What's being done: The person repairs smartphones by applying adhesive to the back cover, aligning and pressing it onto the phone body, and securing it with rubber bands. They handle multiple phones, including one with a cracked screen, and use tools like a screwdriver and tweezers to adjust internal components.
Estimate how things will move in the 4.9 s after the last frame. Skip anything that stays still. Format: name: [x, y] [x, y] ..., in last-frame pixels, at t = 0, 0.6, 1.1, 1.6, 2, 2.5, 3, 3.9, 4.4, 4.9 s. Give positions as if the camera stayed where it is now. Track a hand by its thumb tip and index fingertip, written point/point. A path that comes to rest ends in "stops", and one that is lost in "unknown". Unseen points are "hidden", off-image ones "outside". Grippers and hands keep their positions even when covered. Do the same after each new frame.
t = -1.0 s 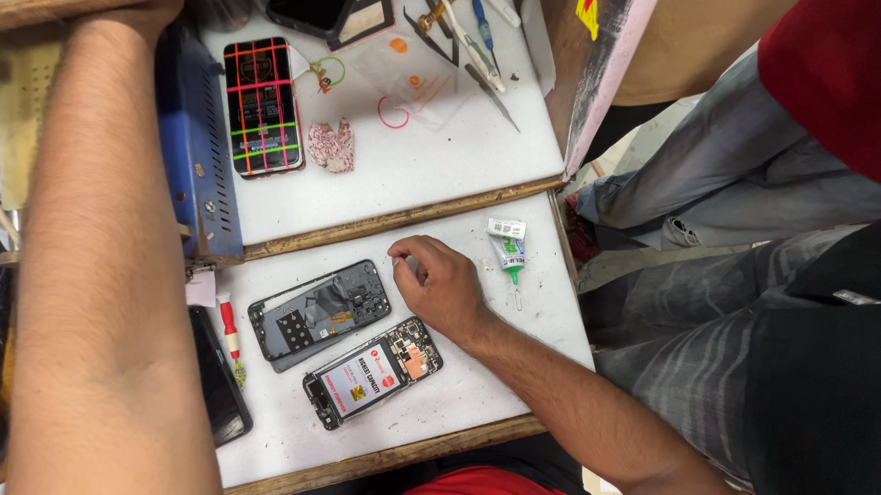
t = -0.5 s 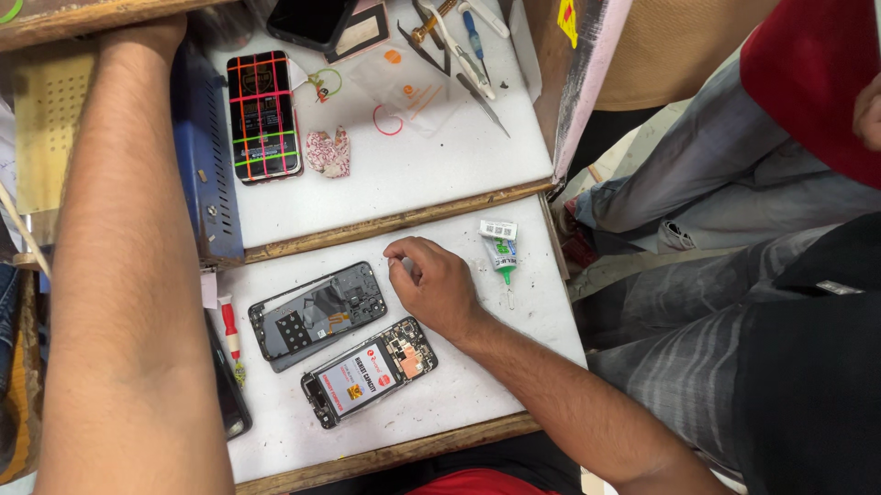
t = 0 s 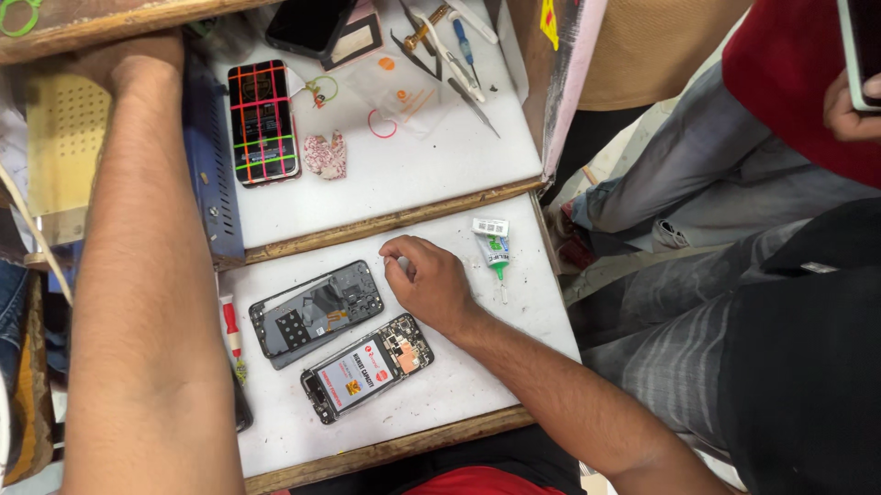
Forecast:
black marker pen: hidden hidden [279, 343] [302, 384] [181, 437] [294, 422] [299, 421] [341, 404] stops
black marker cap: hidden hidden [325, 305] [343, 361] [361, 317] [382, 277] [393, 297] hidden hidden [381, 299]
left hand: outside [205, 42]/[179, 28] [299, 330]/[305, 313] [329, 371]/[329, 369] [191, 411]/[201, 423] [308, 407]/[317, 379] [331, 371]/[330, 359] [368, 368]/[358, 369] stops
right hand: [392, 261]/[387, 251] [390, 264]/[384, 253] [378, 291]/[367, 265] [340, 377]/[337, 357] [359, 326]/[362, 315] [381, 287]/[376, 276] [384, 295]/[376, 289] [388, 306]/[380, 304] stops

